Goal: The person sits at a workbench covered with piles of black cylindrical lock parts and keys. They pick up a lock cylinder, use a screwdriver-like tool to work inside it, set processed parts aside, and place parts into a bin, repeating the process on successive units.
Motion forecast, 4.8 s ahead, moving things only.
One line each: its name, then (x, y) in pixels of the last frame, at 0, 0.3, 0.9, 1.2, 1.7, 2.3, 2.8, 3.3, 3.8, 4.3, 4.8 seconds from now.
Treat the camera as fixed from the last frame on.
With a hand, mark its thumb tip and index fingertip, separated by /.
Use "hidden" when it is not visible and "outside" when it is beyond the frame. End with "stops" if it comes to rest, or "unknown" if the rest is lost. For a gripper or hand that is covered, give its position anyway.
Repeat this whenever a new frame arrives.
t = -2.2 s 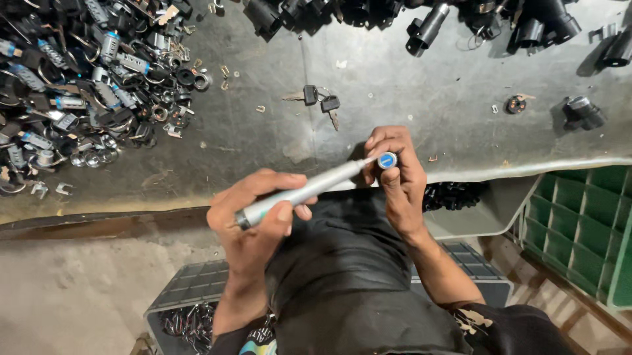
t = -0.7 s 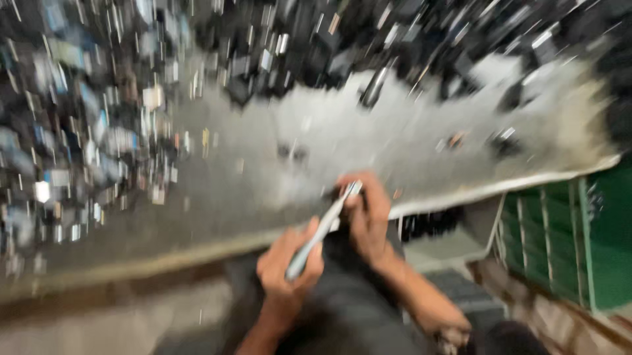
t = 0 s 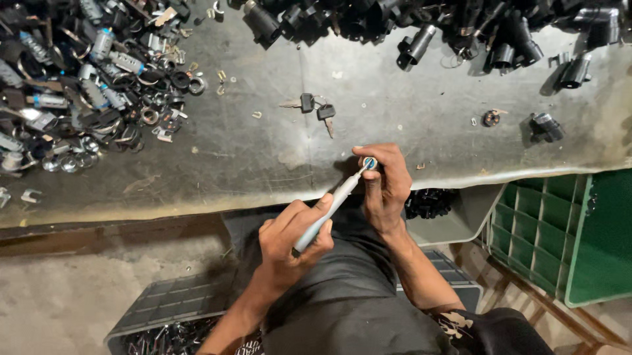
silver screwdriver tool: (328, 212) (334, 204) (335, 191) (341, 178) (350, 154) (347, 143) (351, 138) (347, 146) (341, 159) (343, 150) (335, 150)
black lock cylinder with blue face: (369, 166) (375, 164) (369, 146) (379, 148) (385, 126) (378, 121) (381, 114) (396, 123) (397, 146) (376, 138) (375, 125)
left hand: (323, 220)/(326, 196) (331, 216)/(334, 192) (338, 200)/(331, 177) (330, 201)/(335, 164) (345, 169)/(348, 139) (340, 162)/(342, 135) (341, 153)/(352, 123) (345, 156)/(344, 136) (344, 164)/(341, 146) (343, 156)/(339, 143) (339, 153)/(332, 143)
right hand: (366, 166)/(361, 150) (372, 166)/(363, 149) (367, 146)/(361, 133) (373, 146)/(370, 141) (386, 123)/(382, 124) (381, 118)/(373, 117) (369, 114)/(379, 113) (385, 113)/(371, 119) (375, 145)/(372, 156) (373, 102)/(365, 131) (362, 107)/(362, 122)

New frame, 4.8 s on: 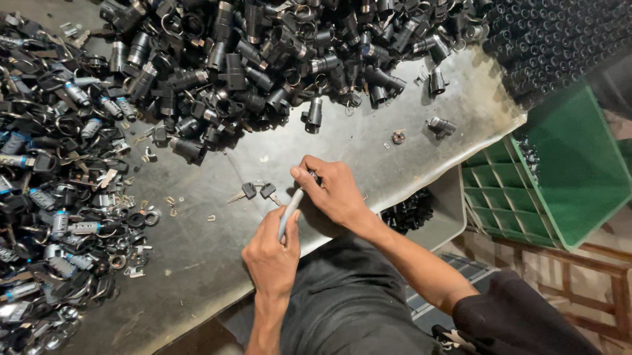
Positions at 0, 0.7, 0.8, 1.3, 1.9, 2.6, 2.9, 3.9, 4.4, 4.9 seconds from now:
silver screwdriver tool: (289, 212) (285, 211) (288, 209) (292, 205) (291, 206) (292, 202) (293, 205) (274, 191) (270, 191) (267, 204)
black lock cylinder with blue face: (312, 179) (307, 178) (308, 177) (311, 171) (309, 174) (315, 170) (315, 173) (294, 160) (300, 162) (303, 165)
left hand: (293, 213)/(284, 208) (291, 209)/(282, 210) (293, 209)/(283, 211) (299, 205)/(287, 209) (298, 203)/(289, 209) (299, 200)/(288, 209) (301, 204)/(289, 209) (279, 197)/(264, 190) (278, 199)/(261, 184) (295, 110)/(292, 97)
right hand: (294, 171)/(302, 181) (294, 175)/(291, 172) (295, 170)/(289, 168) (306, 170)/(302, 163) (303, 166)/(300, 163) (308, 175)/(308, 162) (311, 176)/(308, 161) (294, 167)/(286, 143) (294, 179)/(292, 144) (321, 75)/(314, 30)

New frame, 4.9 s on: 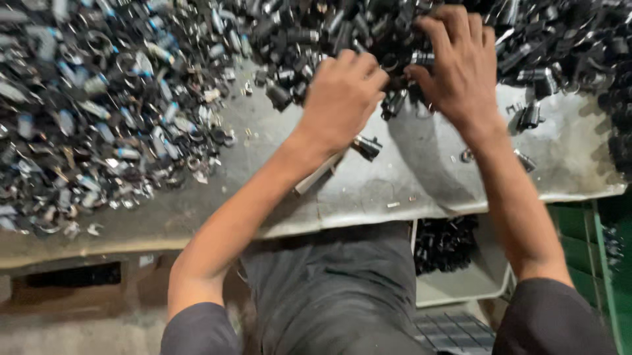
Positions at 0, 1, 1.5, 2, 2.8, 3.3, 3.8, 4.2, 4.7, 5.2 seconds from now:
gray knit glove: hidden hidden (404, 63) (402, 86) (371, 97) (350, 104) (382, 109) (405, 69) (455, 201) (439, 228)
left hand: (380, 93)/(383, 80) (401, 89)/(406, 81) (409, 22)/(410, 3) (409, 37)/(409, 21) unknown
right hand: (415, 72)/(426, 27) (396, 129)/(412, 106) (382, 130)/(393, 97) (380, 132)/(392, 104) (383, 130)/(403, 99) (363, 138)/(371, 106) (379, 126)/(375, 119) (420, 96)/(414, 113) (478, 221)/(471, 193) (414, 240)/(423, 196)

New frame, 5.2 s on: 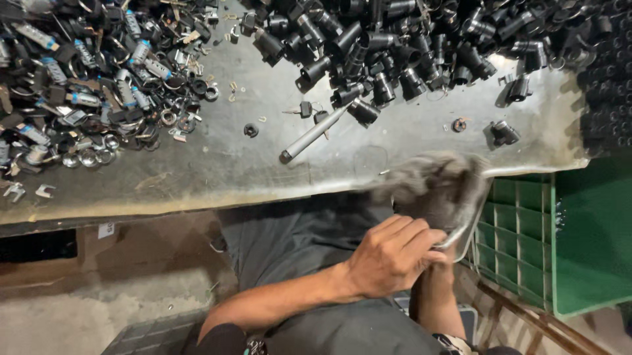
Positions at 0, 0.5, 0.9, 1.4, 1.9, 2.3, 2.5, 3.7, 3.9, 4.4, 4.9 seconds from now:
silver screwdriver tool: (313, 133) (313, 133) (313, 133) (313, 133) (313, 133) (313, 133) (313, 133) (330, 183) (335, 193) (335, 209) (345, 207)
black lock cylinder with blue face: (363, 111) (363, 111) (363, 111) (363, 111) (363, 111) (363, 111) (363, 111) (373, 166) (374, 177) hidden hidden
gray knit glove: (434, 192) (395, 179) (388, 185) (435, 199) (474, 176) (451, 186) (506, 233) hidden hidden hidden hidden
left hand: (442, 257)/(437, 240) (430, 255)/(427, 241) (436, 258)/(424, 246) (449, 285)/(442, 269) (425, 255)/(441, 247) (401, 240)/(406, 223) (405, 253)/(409, 246) (334, 190)/(337, 166) (340, 203)/(339, 177) (351, 210)/(341, 199) (362, 206)/(350, 198)
right hand: (409, 205)/(419, 161) (381, 201)/(394, 157) (364, 197)/(377, 154) (362, 174)/(380, 129) (384, 206)/(419, 159) (395, 153)/(448, 105) (402, 204)/(455, 164) (363, 169)/(359, 157) (364, 176)/(362, 173) (359, 169)/(360, 179) (366, 152)/(365, 176)

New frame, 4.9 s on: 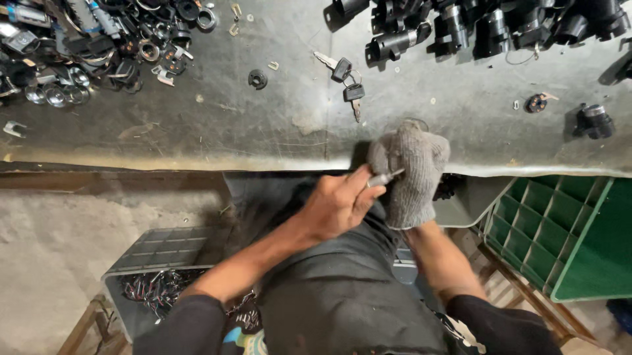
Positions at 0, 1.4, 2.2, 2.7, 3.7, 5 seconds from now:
silver screwdriver tool: (361, 185) (353, 172) (350, 175) (349, 167) (353, 171) (364, 171)
black lock cylinder with blue face: hidden (401, 152) (425, 141) (405, 150) (413, 163) hidden
left hand: (382, 189)/(370, 176) (374, 178)/(353, 172) (370, 179)/(355, 172) (373, 173)/(349, 168) (373, 184)/(350, 168) (379, 177)/(372, 172)
right hand: (403, 127)/(394, 156) (394, 129)/(384, 142) (433, 123)/(411, 134) (417, 127)/(388, 139) (369, 156)/(376, 150) (391, 141)/(385, 143)

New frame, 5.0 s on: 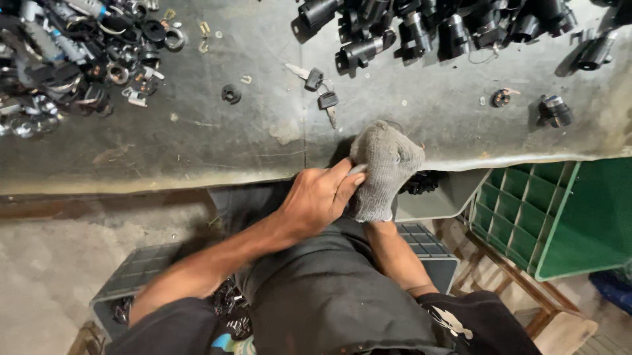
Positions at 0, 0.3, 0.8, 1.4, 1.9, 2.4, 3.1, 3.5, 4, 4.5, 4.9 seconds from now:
silver screwdriver tool: (344, 175) (329, 174) (315, 180) (341, 175) (276, 173) (263, 124) (241, 44) stops
black lock cylinder with blue face: hidden (380, 163) (367, 163) (388, 158) (351, 142) (350, 130) (381, 143) (382, 156) (375, 156) (366, 164) (361, 166)
pair of black-headed keys: (321, 90) (321, 90) (321, 90) (321, 90) (321, 90) (321, 90) (320, 91) (327, 141) (323, 165) (326, 183) (322, 183)
metal ring cap: hidden hidden hidden hidden hidden (255, 111) (248, 95) stops
left hand: (359, 178)/(352, 174) (345, 180)/(333, 175) (336, 180)/(319, 185) (351, 178)/(345, 177) (314, 175)/(295, 165) (287, 119)/(268, 96) (306, 92)/(315, 69) (315, 136)/(309, 135) (335, 169)/(332, 164) (340, 181)/(341, 167) (336, 183)/(338, 171)
right hand: (368, 142)/(364, 145) (348, 155)/(351, 138) (343, 142)/(340, 143) (360, 144)/(356, 147) (344, 139)/(334, 144) (359, 132)/(343, 111) (379, 158)/(389, 129) (403, 162)/(389, 149) (393, 153)/(380, 142) (384, 154)/(373, 145) (373, 159)/(367, 156)

